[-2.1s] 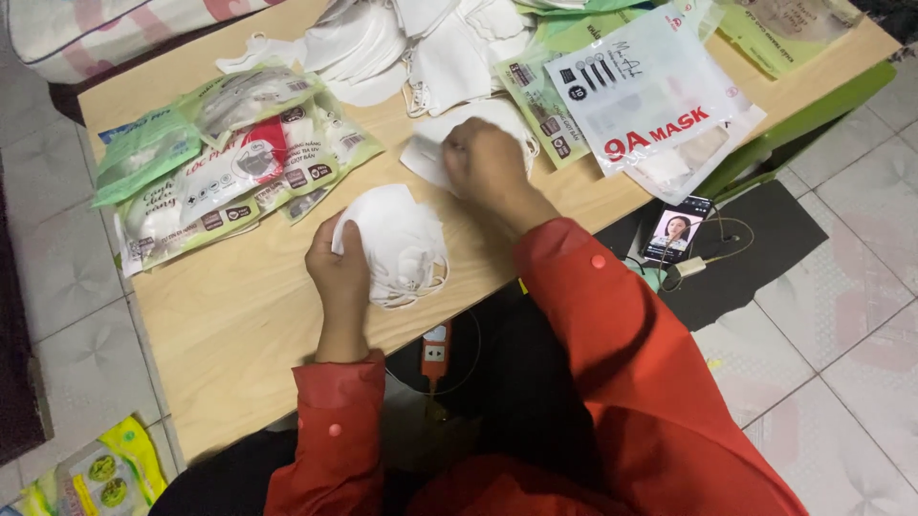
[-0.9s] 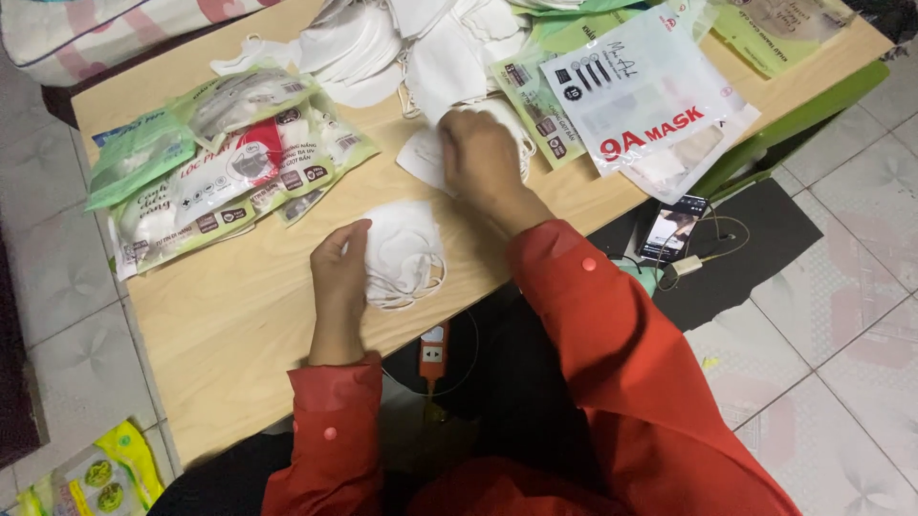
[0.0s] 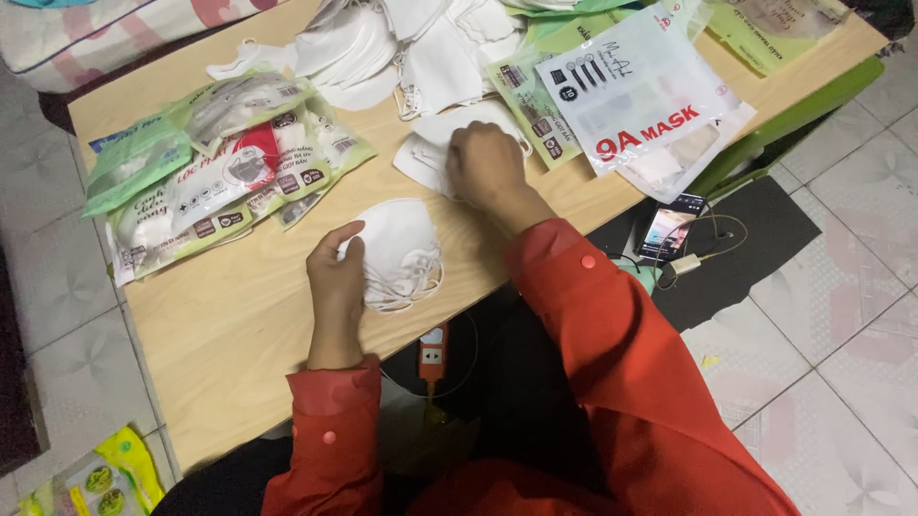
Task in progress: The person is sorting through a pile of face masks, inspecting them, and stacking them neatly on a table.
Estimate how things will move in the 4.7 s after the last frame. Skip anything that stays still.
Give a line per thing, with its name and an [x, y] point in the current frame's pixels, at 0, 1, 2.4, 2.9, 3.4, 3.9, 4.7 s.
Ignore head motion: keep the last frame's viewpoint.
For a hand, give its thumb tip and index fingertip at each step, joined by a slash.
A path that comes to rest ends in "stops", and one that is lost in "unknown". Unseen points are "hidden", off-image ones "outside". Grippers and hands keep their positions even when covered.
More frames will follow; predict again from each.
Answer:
white face mask: hidden [448, 144] [448, 145] [363, 211] [390, 236] [390, 236] hidden
white face mask: hidden hidden hidden [459, 144] [459, 144] [444, 126] [375, 213]
left hand: [359, 244]/[360, 224] [364, 243]/[365, 226] [355, 230]/[356, 237] [308, 230]/[318, 220] [362, 241]/[316, 202] [365, 244]/[366, 228] [344, 225]/[346, 222]
right hand: [457, 156]/[454, 154] [465, 159]/[463, 154] [466, 156]/[464, 154] [370, 242]/[369, 236] [475, 170]/[473, 150] [459, 152]/[458, 141] [463, 182]/[460, 162]

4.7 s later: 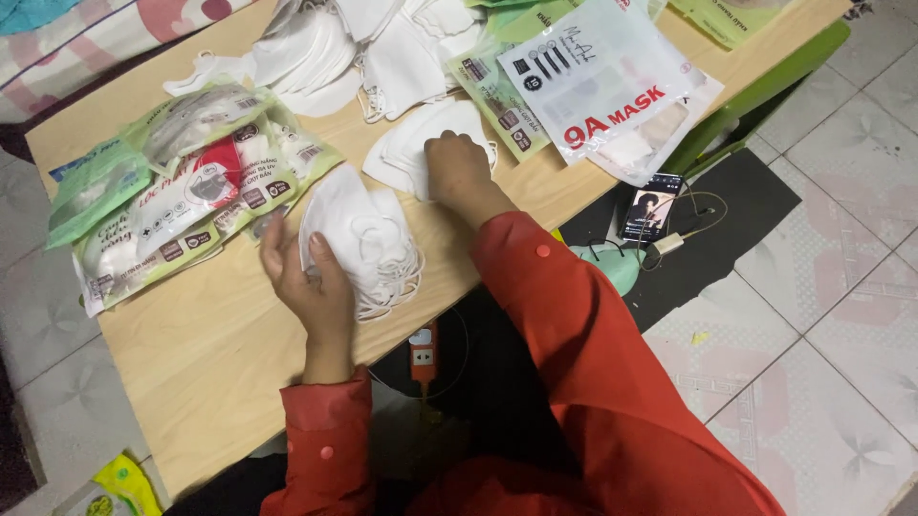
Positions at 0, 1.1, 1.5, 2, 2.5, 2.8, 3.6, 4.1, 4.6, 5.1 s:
white face mask: hidden hidden [414, 141] [338, 211] [345, 223] [340, 215] hidden hidden hidden hidden
white face mask: hidden hidden hidden hidden hidden hidden hidden [407, 146] [338, 217] [351, 233]
white face mask: hidden hidden hidden hidden hidden hidden hidden hidden [443, 147] [422, 144]
left hand: [313, 234]/[316, 229] [323, 242]/[298, 223] [333, 252]/[333, 233] [301, 227]/[331, 228] [321, 241]/[316, 234] [314, 234]/[312, 230] [311, 237]/[295, 221] [311, 251]/[306, 226] [306, 234]/[316, 229] [316, 235]/[323, 244]
right hand: [436, 178]/[432, 158] [413, 173]/[411, 158] [431, 163]/[430, 161] [346, 253]/[348, 248] [432, 178]/[426, 159] [428, 156]/[425, 152] [402, 179]/[401, 163] [421, 152]/[422, 148] [349, 271]/[341, 261] [429, 181]/[431, 159]

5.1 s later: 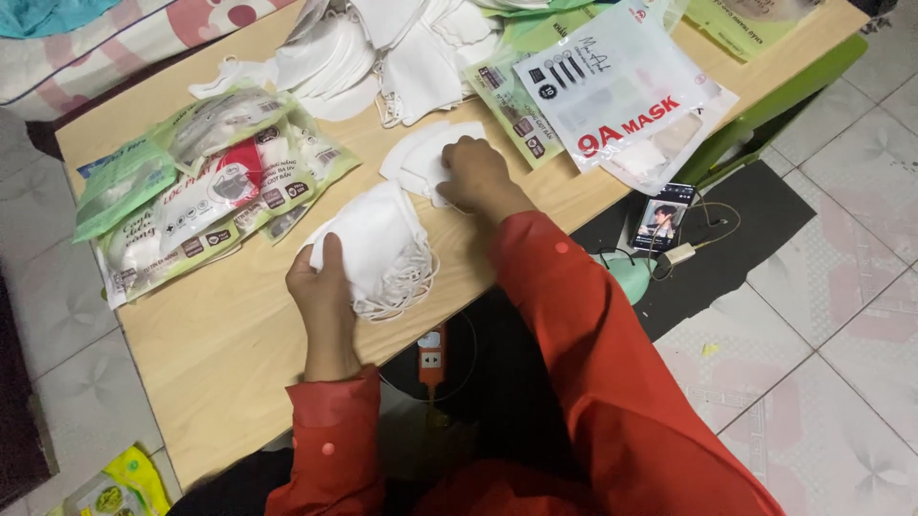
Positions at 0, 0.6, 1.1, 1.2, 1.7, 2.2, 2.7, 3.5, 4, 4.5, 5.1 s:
stack of white face masks: [377, 255] [376, 258] [373, 254] [373, 253] [375, 252] [380, 269] [372, 248] [376, 274] [385, 231] [471, 154] [471, 154]
small bunch of white face masks: hidden hidden hidden hidden hidden hidden hidden [321, 228] [243, 245] [257, 237] [301, 238]
white face mask: [438, 151] [379, 166] [333, 221] [329, 222] hidden hidden hidden hidden hidden hidden hidden
white face mask: hidden hidden hidden hidden [425, 161] [342, 219] [353, 224] hidden hidden hidden hidden
white face mask: hidden hidden hidden hidden hidden [421, 160] [410, 158] [326, 217] hidden hidden hidden
white face mask: hidden hidden hidden hidden hidden hidden hidden hidden hidden [377, 267] [365, 201]
left hand: [332, 237]/[338, 246] [312, 237]/[321, 233] [317, 234]/[317, 225] [314, 235]/[319, 226] [339, 248]/[291, 219] [328, 240]/[341, 236] [320, 242]/[316, 250] [303, 235]/[301, 230] [225, 260]/[228, 268] [242, 258]/[248, 255] [281, 236]/[277, 213]
right hand: [443, 187]/[446, 166] [407, 164]/[402, 165] [406, 175]/[399, 170] [440, 182]/[434, 163] [454, 174]/[450, 164] [371, 241]/[362, 235] [431, 184]/[427, 173] [362, 244]/[358, 238] [384, 273]/[359, 252] [390, 206]/[370, 188] [379, 195]/[382, 179]

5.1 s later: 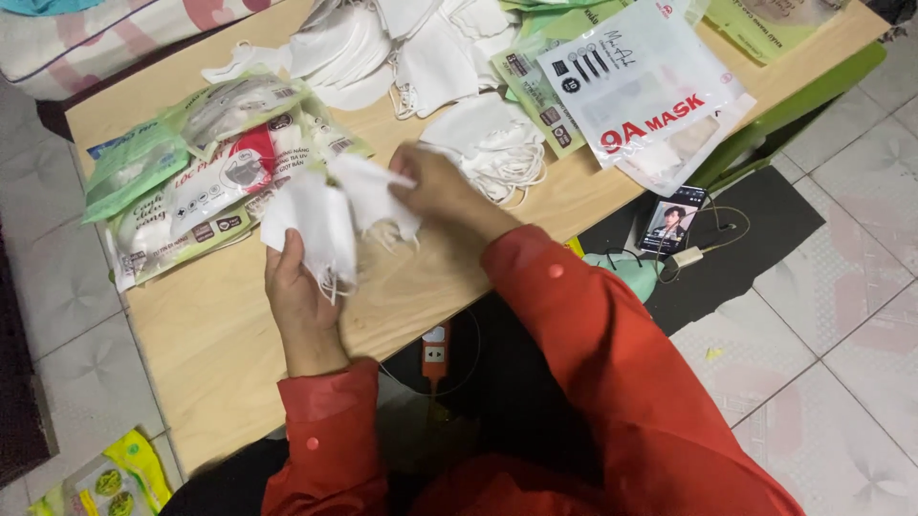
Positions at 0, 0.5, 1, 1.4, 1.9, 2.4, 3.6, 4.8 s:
small bunch of white face masks: [311, 229] [371, 247] [371, 248] [371, 249] [375, 249] [362, 254] [369, 255] [385, 248]
white face mask: [376, 195] [368, 240] [370, 241] hidden hidden hidden hidden hidden
white face mask: hidden hidden [457, 134] [370, 198] [371, 239] hidden hidden hidden
white face mask: hidden hidden hidden hidden [446, 137] [354, 234] hidden hidden
left hand: [292, 227]/[288, 204] [307, 223]/[303, 202] [344, 243]/[348, 224] [308, 222]/[340, 223] [340, 242]/[329, 216] [309, 221]/[333, 216] [335, 226]/[348, 227] [353, 247]/[316, 211]
right hand: [390, 190]/[393, 173] [375, 237]/[362, 193] [463, 147]/[461, 141] [385, 207]/[383, 204] [446, 171]/[445, 158] [365, 251]/[366, 245] [366, 258]/[360, 249] [468, 163]/[465, 154]

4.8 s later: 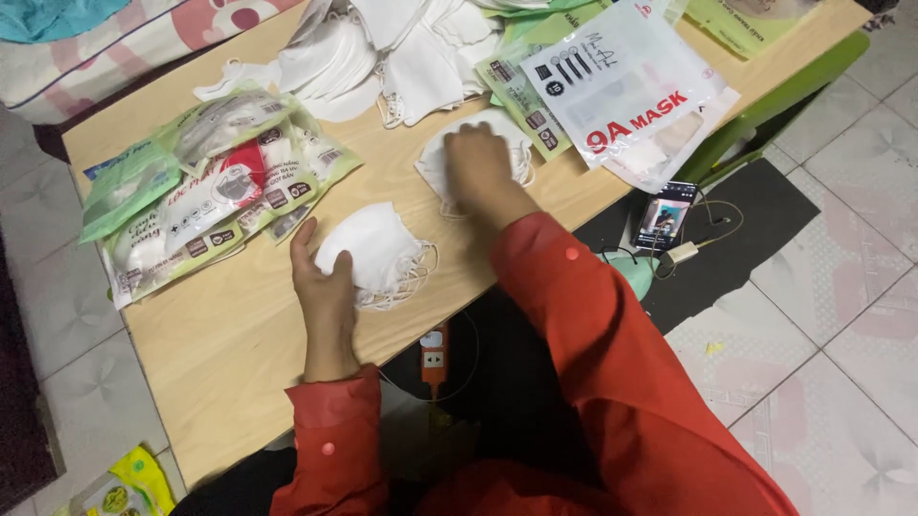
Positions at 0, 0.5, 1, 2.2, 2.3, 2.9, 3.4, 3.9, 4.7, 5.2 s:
white face mask: hidden [438, 138] [346, 228] hidden hidden hidden hidden hidden hidden hidden
white face mask: hidden hidden [411, 172] [359, 237] [363, 238] hidden hidden hidden hidden hidden
white face mask: hidden hidden hidden hidden [467, 149] [376, 171] [372, 236] [377, 236] hidden hidden
white face mask: hidden hidden hidden hidden hidden hidden hidden [454, 120] [383, 191] [356, 235]
left hand: [345, 255]/[306, 221] [346, 251]/[346, 234] [303, 232]/[341, 233] [330, 243]/[331, 237] [331, 243]/[327, 236] [325, 237]/[330, 228] [338, 250]/[315, 226] [336, 252]/[336, 235] [340, 242]/[339, 239] [339, 240]/[339, 239]
right hand: [456, 168]/[453, 159] [454, 145]/[454, 146] [354, 250]/[356, 247] [410, 187]/[400, 183] [453, 176]/[451, 159] [395, 194]/[391, 187] [457, 173]/[454, 159] [461, 132]/[462, 128] [382, 183]/[383, 186] [363, 250]/[357, 249]

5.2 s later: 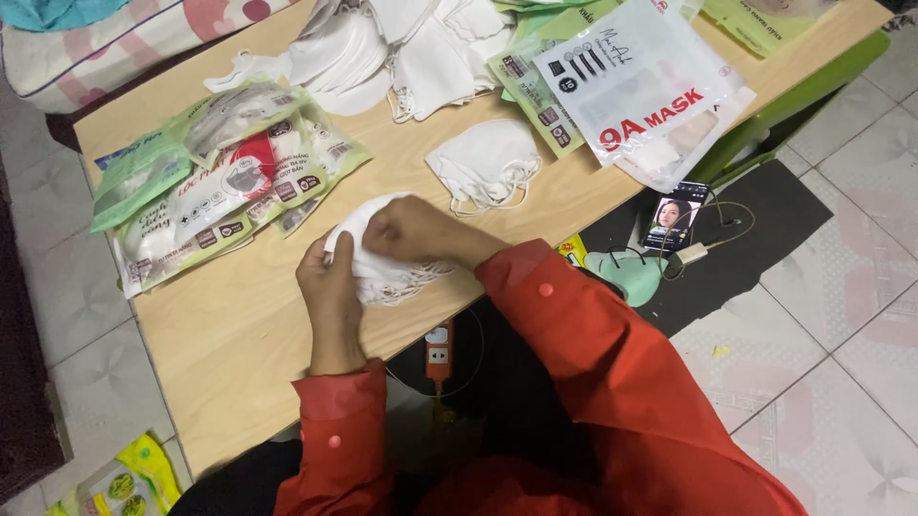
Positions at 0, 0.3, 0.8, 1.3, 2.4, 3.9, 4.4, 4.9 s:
white face mask: [480, 152] [464, 152] [410, 147] [371, 230] hidden hidden hidden hidden
white face mask: hidden hidden hidden hidden hidden [461, 155] [384, 189] [360, 218]
left hand: [346, 234]/[346, 232] [325, 235]/[324, 235] [348, 232]/[345, 220] [337, 244]/[290, 217] [337, 234]/[341, 228] [341, 246]/[345, 222] [326, 225]/[349, 221] [340, 233]/[333, 220]
right hand: [370, 244]/[364, 243] [476, 179]/[472, 156] [421, 173]/[421, 164] [440, 173]/[438, 167] [432, 186]/[432, 170] [470, 179]/[469, 167] [393, 189]/[390, 179] [458, 173]/[456, 160]

